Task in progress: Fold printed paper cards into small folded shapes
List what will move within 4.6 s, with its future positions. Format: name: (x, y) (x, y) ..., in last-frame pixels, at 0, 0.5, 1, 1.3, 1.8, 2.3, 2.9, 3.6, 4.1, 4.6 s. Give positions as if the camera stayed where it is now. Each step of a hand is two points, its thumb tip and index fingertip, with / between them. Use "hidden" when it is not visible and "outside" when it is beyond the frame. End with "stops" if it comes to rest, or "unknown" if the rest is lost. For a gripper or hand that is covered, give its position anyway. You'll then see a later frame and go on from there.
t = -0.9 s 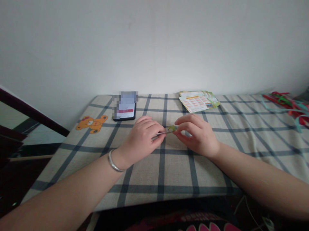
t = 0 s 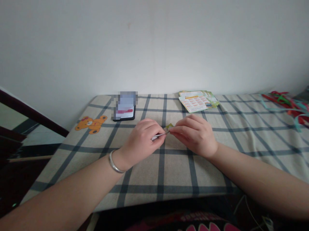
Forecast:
folded printed paper card: (167, 130) (168, 131) (168, 132) (168, 132) (169, 133) (168, 131) (167, 128) (165, 126) (164, 123) (165, 126)
left hand: (164, 134)/(162, 138) (165, 135)/(163, 140) (166, 136)/(165, 140) (166, 136)/(165, 139) (165, 136)/(165, 139) (163, 133)/(165, 134) (162, 133)/(164, 122) (161, 131)/(160, 122) (157, 127)/(157, 123) (158, 129)/(161, 126)
right hand: (174, 134)/(171, 131) (173, 134)/(171, 134) (171, 135)/(171, 137) (172, 134)/(172, 136) (172, 135)/(174, 137) (173, 132)/(174, 133) (175, 131)/(176, 131) (177, 129)/(177, 129) (179, 127)/(178, 127) (177, 129)/(176, 129)

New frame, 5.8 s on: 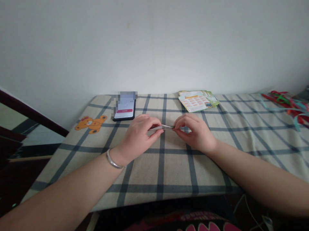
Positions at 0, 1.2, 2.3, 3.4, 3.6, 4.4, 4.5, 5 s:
folded printed paper card: (166, 127) (166, 120) (167, 122) (165, 127) (166, 128) (166, 128) (166, 128) (169, 128)
left hand: (161, 130)/(161, 128) (156, 126)/(156, 127) (161, 132)/(166, 127) (159, 131)/(159, 128) (160, 132)/(163, 127) (161, 131)/(164, 128) (161, 131)/(164, 128) (162, 133)/(166, 132)
right hand: (175, 129)/(176, 130) (176, 127)/(173, 125) (175, 128)/(170, 127) (175, 126)/(174, 125) (175, 126)/(176, 127) (175, 128)/(172, 126) (175, 129)/(172, 126) (174, 130)/(172, 130)

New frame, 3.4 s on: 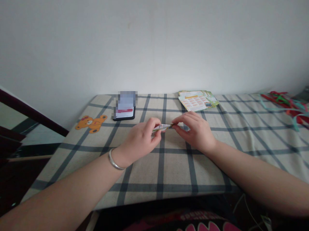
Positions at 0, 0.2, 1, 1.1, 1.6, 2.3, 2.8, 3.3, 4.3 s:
left hand: (159, 131)/(159, 127) (159, 132)/(163, 126) (161, 130)/(164, 128) (161, 131)/(164, 128) (162, 133)/(166, 132) (164, 134)/(166, 133) (165, 133)/(165, 134) (163, 131)/(161, 132) (161, 128)/(158, 127)
right hand: (174, 126)/(174, 125) (175, 126)/(176, 127) (175, 128)/(172, 126) (174, 129)/(172, 126) (174, 130)/(172, 130) (172, 132)/(172, 132) (173, 131)/(172, 132) (175, 129)/(175, 129) (176, 128)/(176, 128)

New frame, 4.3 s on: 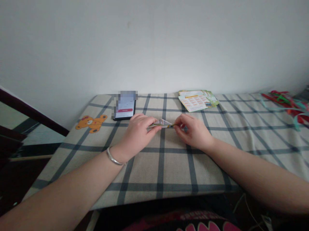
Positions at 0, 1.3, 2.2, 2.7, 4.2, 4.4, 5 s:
folded printed paper card: (163, 124) (166, 129) (165, 129) (166, 133) (165, 126) (164, 130) (163, 127)
left hand: (161, 127)/(158, 126) (163, 130)/(162, 132) (165, 132)/(164, 132) (166, 132)/(166, 135) (159, 127)/(161, 121) (159, 129)/(164, 128) (156, 127)/(163, 124)
right hand: (176, 128)/(176, 128) (173, 126)/(173, 132) (173, 131)/(173, 132) (172, 134)/(172, 135) (179, 126)/(178, 126) (178, 124)/(178, 124) (178, 123)/(176, 119)

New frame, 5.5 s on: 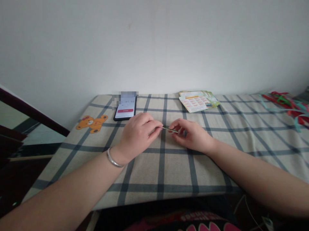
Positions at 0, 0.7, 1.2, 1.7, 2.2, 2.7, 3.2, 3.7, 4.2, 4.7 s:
folded printed paper card: (168, 129) (167, 129) (168, 133) (169, 134) (168, 134) (168, 132) (169, 134) (169, 133) (167, 129) (160, 126)
left hand: (159, 127)/(161, 127) (162, 131)/(162, 131) (164, 133)/(164, 133) (164, 133)/(164, 134) (165, 134)/(165, 134) (167, 133)/(166, 134) (166, 133)/(166, 137) (165, 132)/(166, 135) (164, 129)/(165, 131) (156, 121)/(162, 118)
right hand: (175, 136)/(171, 130) (173, 132)/(172, 132) (172, 134)/(173, 135) (171, 132)/(172, 134) (172, 136)/(171, 135) (173, 134)/(172, 134) (172, 137)/(172, 136) (175, 134)/(173, 134) (177, 131)/(176, 130) (172, 118)/(174, 121)

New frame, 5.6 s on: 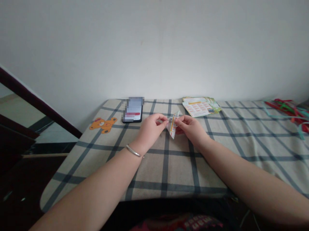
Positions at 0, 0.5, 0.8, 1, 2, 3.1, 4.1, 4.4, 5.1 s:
folded printed paper card: (173, 125) (175, 125) (174, 125) (174, 125) (173, 124) (173, 131) (175, 134) (176, 133) (172, 133)
left hand: (168, 122)/(167, 121) (172, 129)/(174, 120) (174, 131)/(174, 120) (177, 133)/(174, 120) (172, 129)/(173, 120) (169, 130)/(173, 126) (171, 135)/(174, 133) (173, 136)/(174, 130) (168, 132)/(173, 127)
right hand: (173, 119)/(177, 124) (175, 122)/(175, 124) (175, 123)/(174, 124) (176, 123)/(176, 124) (175, 125)/(176, 125) (178, 129)/(179, 131) stops

